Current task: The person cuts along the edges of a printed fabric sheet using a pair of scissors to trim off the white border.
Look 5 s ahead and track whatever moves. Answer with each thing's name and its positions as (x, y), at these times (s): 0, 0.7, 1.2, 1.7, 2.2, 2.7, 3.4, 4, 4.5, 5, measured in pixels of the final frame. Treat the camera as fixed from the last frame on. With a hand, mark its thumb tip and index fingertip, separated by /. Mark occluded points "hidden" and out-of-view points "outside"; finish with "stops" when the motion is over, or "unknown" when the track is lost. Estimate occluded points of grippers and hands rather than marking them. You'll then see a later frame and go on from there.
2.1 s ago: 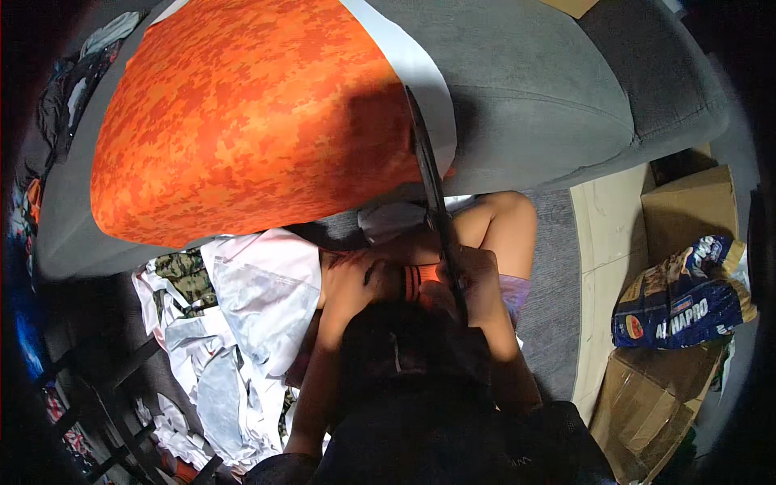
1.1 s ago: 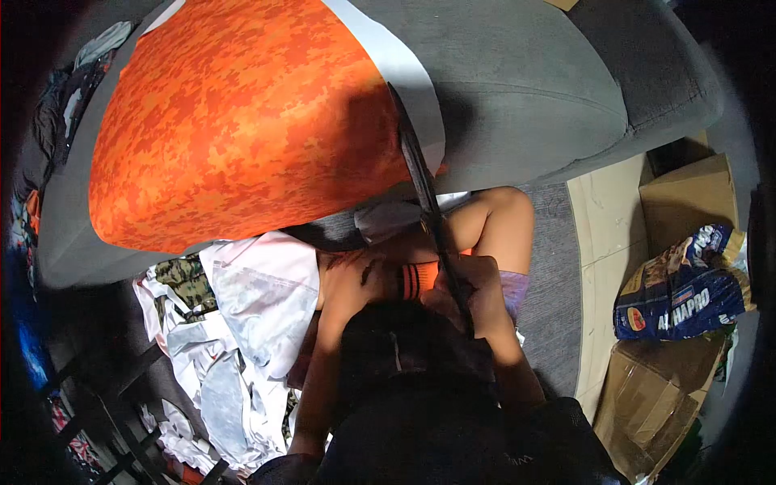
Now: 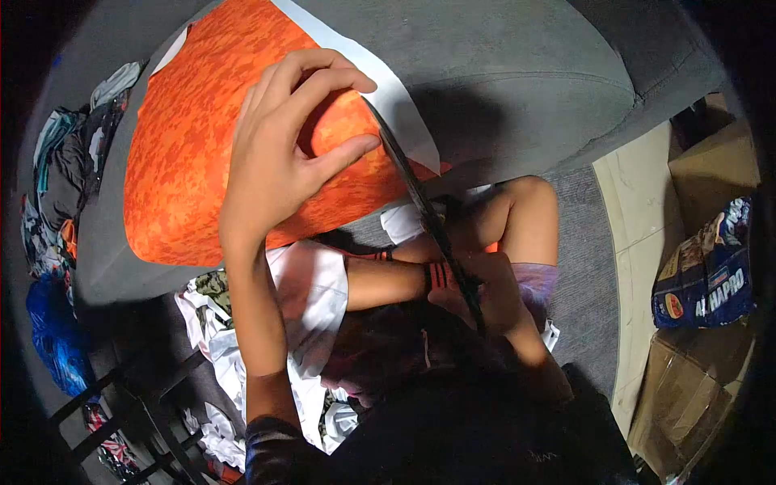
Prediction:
orange camouflage fabric sheet with white border: (274, 139) (266, 138) (265, 138) (265, 137) (262, 131) (257, 136) (261, 144) stops
left hand: (369, 143)/(367, 94) (354, 145)/(361, 92) (362, 150)/(367, 93) (374, 179)/(371, 82) (325, 134)/(333, 86) (339, 144)/(356, 111) (335, 149)/(360, 111) stops
right hand: (428, 301)/(455, 293) (423, 299)/(456, 298) (431, 299)/(464, 303) (444, 303)/(453, 275) (427, 281)/(430, 257) (409, 283)/(430, 269) (413, 276)/(427, 261) (409, 270)/(426, 262) (411, 274)/(422, 261) (410, 276)/(425, 264)

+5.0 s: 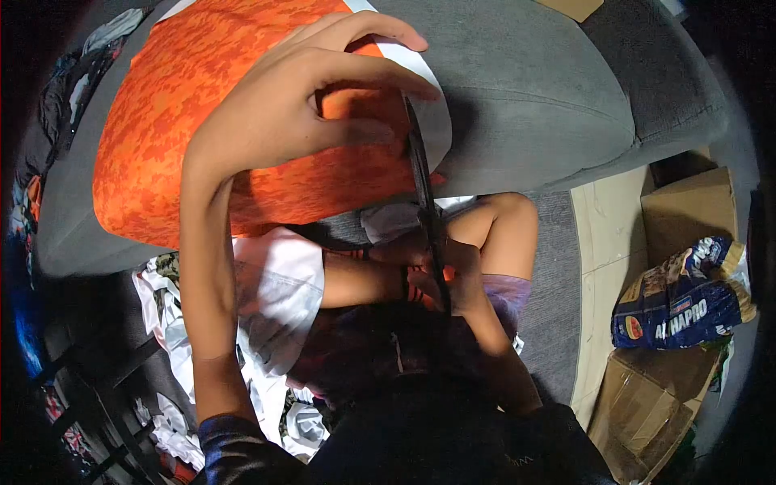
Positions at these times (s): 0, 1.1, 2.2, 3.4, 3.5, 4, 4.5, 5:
right hand: (405, 279)/(421, 267) (409, 282)/(423, 270) (413, 284)/(433, 280) (412, 288)/(432, 284) (411, 288)/(430, 283) (419, 285)/(436, 287) (423, 300)/(446, 304) (421, 304)/(451, 311)

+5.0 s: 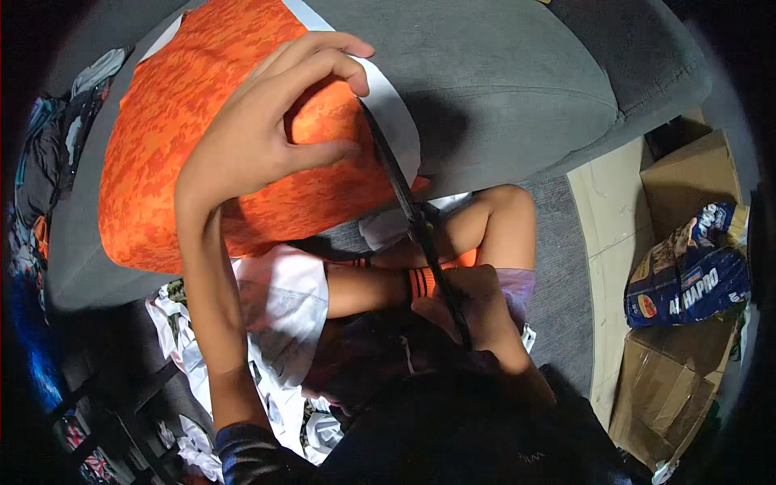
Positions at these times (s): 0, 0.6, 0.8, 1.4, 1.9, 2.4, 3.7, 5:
left hand: (325, 147)/(353, 101) (351, 164)/(375, 106) (585, 413)/(601, 391) (619, 396)/(624, 419) (605, 392)/(618, 404) (573, 383)/(589, 390) (431, 300)/(459, 288) (167, 247)/(192, 262)
right hand: (412, 305)/(444, 309) (421, 306)/(455, 313) (412, 308)/(438, 313) (409, 303)/(410, 278) (409, 305)/(408, 276) (407, 302)/(407, 276) (408, 305)/(429, 309) (404, 302)/(425, 296)

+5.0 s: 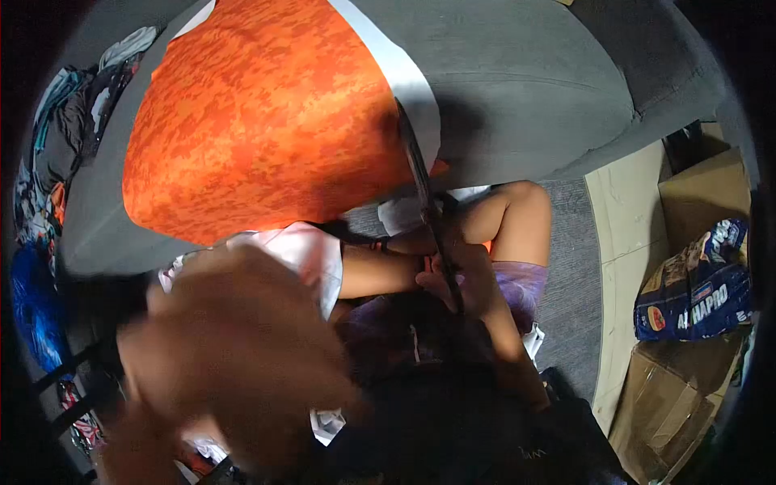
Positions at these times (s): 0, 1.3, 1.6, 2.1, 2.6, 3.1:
left hand: (200, 175)/(221, 191) (251, 233)/(281, 235) (281, 233)/(320, 237) (356, 137)/(364, 85) (359, 144)/(365, 89) (364, 113)/(385, 83)
right hand: (417, 279)/(438, 276) (416, 281)/(432, 278) (415, 284)/(417, 260) (411, 285)/(415, 248) (409, 278)/(414, 253) (414, 261)/(417, 254)

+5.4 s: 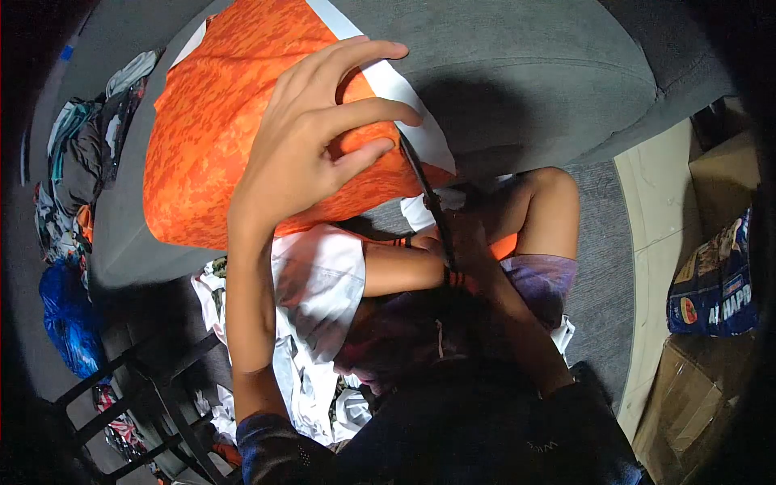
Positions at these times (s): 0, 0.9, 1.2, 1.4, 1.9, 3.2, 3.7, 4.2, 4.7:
large black scissors: (432, 201) (442, 197) (443, 198) (443, 198) (443, 201) (441, 206) (444, 207) (444, 208) (448, 212)
orange camouflage fabric sheet with white border: (286, 126) (267, 125) (266, 134) (263, 139) (261, 144) hidden hidden hidden (266, 137)
left hand: (386, 148)/(397, 125) (349, 129)/(376, 82) (344, 119)/(376, 81) (345, 133)/(378, 85) (353, 145)/(393, 83) unknown
right hand: (422, 244)/(435, 234) (426, 250)/(441, 238) (423, 257)/(445, 253) (426, 264)/(443, 264) (427, 270)/(437, 261) (422, 282)/(455, 278) (427, 283)/(459, 281) (430, 283)/(460, 286) (434, 286)/(456, 280)

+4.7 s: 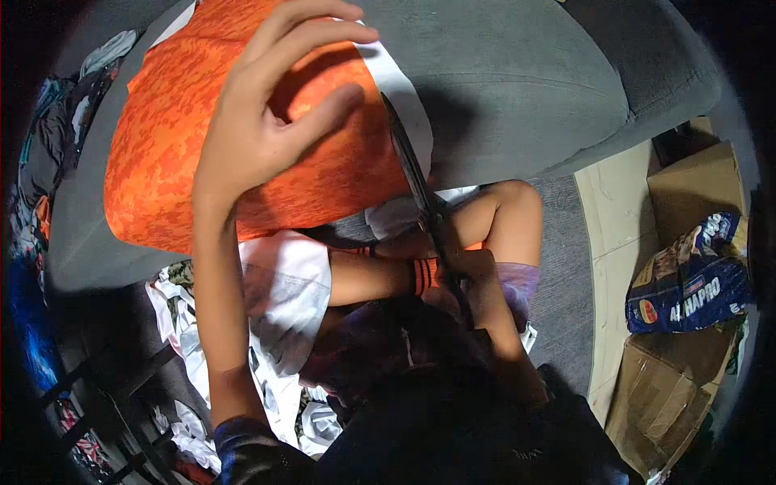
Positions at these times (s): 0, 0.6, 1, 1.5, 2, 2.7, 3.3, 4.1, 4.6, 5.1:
large black scissors: (430, 218) (420, 220) (417, 208) (417, 212) (420, 210) (421, 213) (420, 213) (422, 228) (416, 227) (415, 226)
left hand: (348, 118)/(388, 48) (371, 135)/(377, 11) (354, 122)/(378, 74) (351, 130)/(377, 99) (338, 124)/(375, 96) (347, 128)/(381, 95) (355, 133)/(381, 96) (366, 133)/(418, 59) (365, 131)/(394, 105) (363, 129)/(388, 105)
right hand: (416, 291)/(438, 285) (407, 290)/(429, 278) (404, 279)/(430, 275) (404, 284)/(429, 279) (405, 287)/(413, 257) (410, 287)/(432, 283) (411, 286)/(434, 285) (412, 295)/(431, 284) (405, 285)/(419, 270) (404, 285)/(419, 274)

